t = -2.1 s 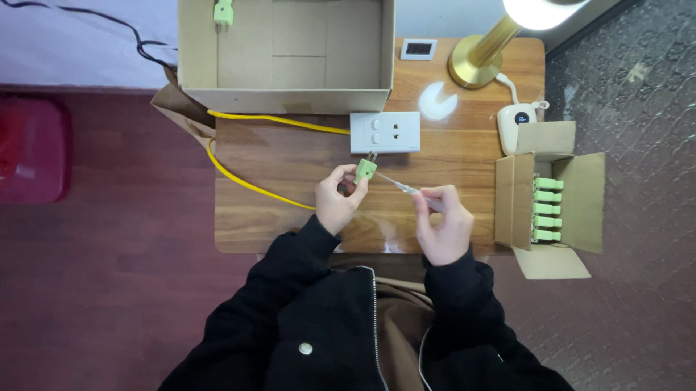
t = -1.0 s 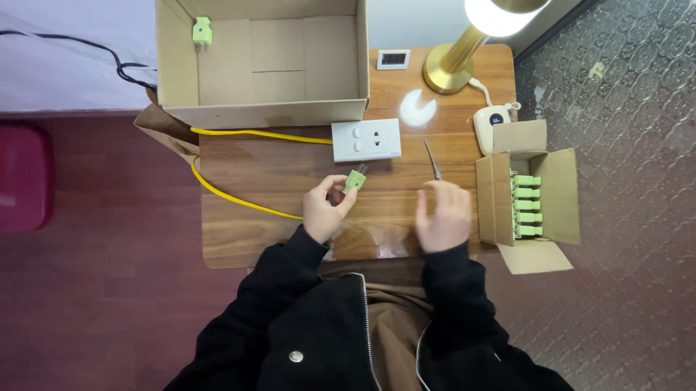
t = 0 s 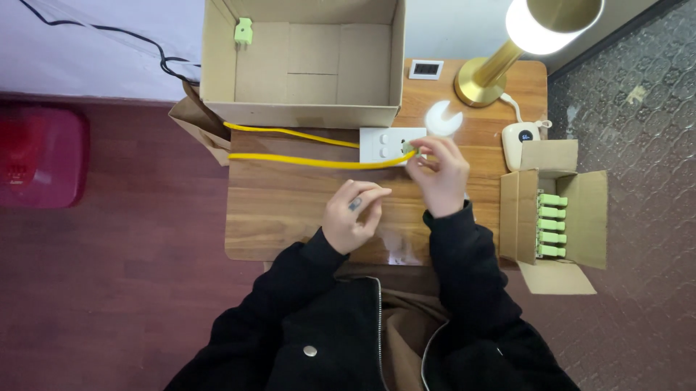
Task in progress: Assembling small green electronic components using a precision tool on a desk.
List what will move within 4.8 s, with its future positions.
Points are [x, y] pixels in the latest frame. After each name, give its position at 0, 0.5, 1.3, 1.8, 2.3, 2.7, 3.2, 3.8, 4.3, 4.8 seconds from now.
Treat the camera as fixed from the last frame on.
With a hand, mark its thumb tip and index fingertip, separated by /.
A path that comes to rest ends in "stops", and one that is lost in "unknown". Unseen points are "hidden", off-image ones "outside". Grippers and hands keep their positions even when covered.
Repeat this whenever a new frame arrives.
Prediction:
left hand: [379, 198]/[389, 194] [381, 168]/[368, 150] [390, 167]/[385, 138] [392, 168]/[383, 138] [391, 170]/[384, 153] [389, 170]/[382, 151] [390, 168]/[378, 139] stops
right hand: [413, 158]/[413, 143] [405, 142]/[408, 133] [402, 151]/[408, 134] [404, 151]/[410, 132] [402, 151]/[411, 129] [402, 153]/[411, 132] stops

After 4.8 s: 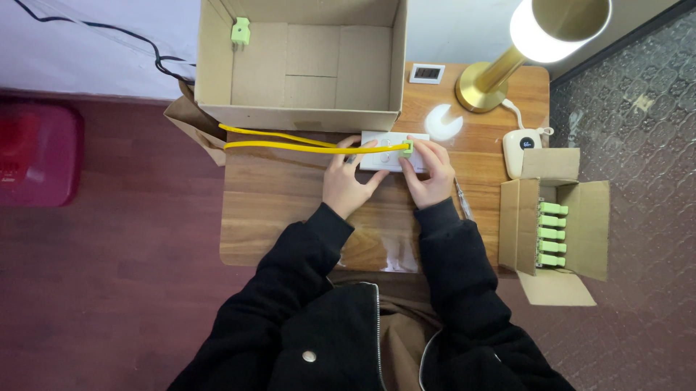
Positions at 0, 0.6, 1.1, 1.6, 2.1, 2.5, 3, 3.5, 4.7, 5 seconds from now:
left hand: [387, 172]/[376, 142] [388, 172]/[375, 141] [387, 173]/[375, 143] [386, 173]/[375, 142] [386, 172]/[374, 142] [386, 172]/[374, 142] [386, 172]/[374, 142] [386, 172]/[374, 142] outside outside

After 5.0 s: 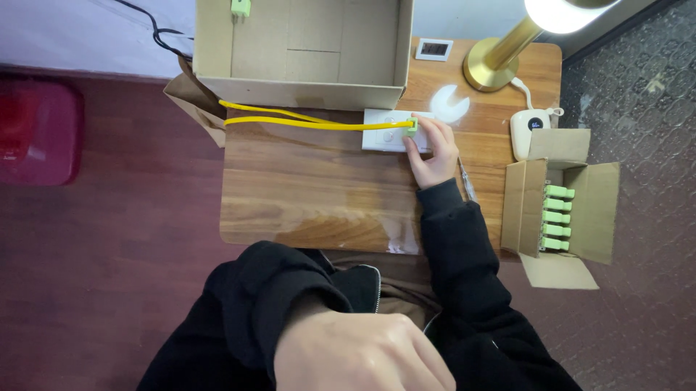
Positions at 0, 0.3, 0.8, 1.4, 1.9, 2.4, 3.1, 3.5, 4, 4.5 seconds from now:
left hand: outside outside outside [391, 191]/[400, 181] [391, 148]/[378, 115] stops

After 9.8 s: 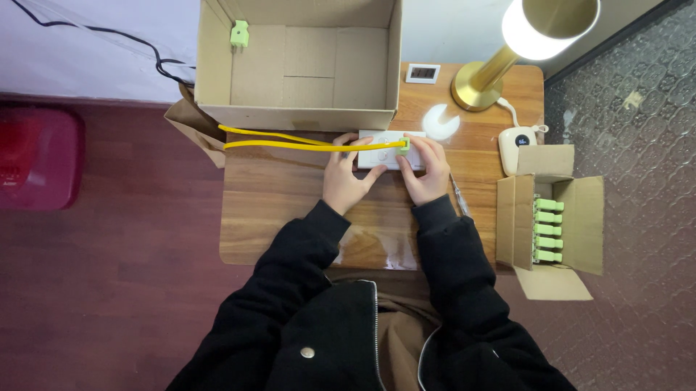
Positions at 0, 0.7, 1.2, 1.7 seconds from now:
right hand: [399, 155]/[408, 138] [426, 176]/[439, 171] unknown

